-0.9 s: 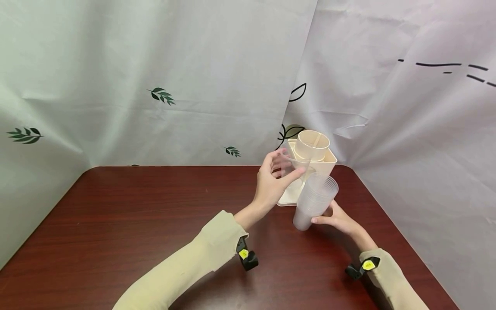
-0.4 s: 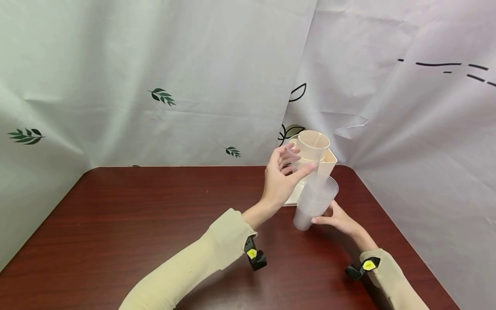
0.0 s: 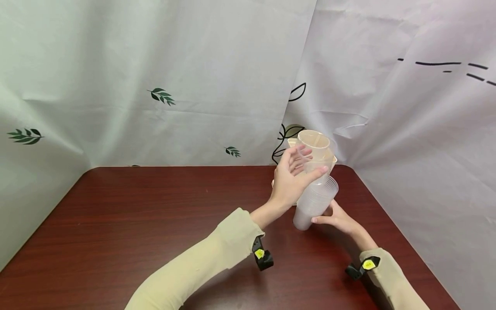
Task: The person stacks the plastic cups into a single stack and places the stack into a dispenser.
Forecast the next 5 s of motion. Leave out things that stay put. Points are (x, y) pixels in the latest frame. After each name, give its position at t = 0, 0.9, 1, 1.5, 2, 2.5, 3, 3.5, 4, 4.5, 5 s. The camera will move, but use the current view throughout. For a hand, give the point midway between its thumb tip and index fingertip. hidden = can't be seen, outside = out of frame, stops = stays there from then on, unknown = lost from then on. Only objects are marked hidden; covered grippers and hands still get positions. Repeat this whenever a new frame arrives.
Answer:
single clear plastic cup: (315, 167) (326, 172) (326, 173) (324, 181) (320, 188) hidden hidden hidden hidden hidden hidden
stack of translucent plastic cups: (314, 201) (314, 201) (314, 201) (314, 201) (314, 201) (314, 201) (314, 201) (314, 201) (315, 197) (321, 183) (334, 152)
left hand: (313, 156) (322, 167) (323, 169) (322, 176) (319, 178) (318, 181) (317, 182) (307, 200) (303, 202) (307, 189) (315, 159)
right hand: (310, 210) (309, 209) (309, 210) (309, 210) (309, 209) (309, 209) (309, 208) (311, 207) (315, 200) (322, 189) (333, 161)

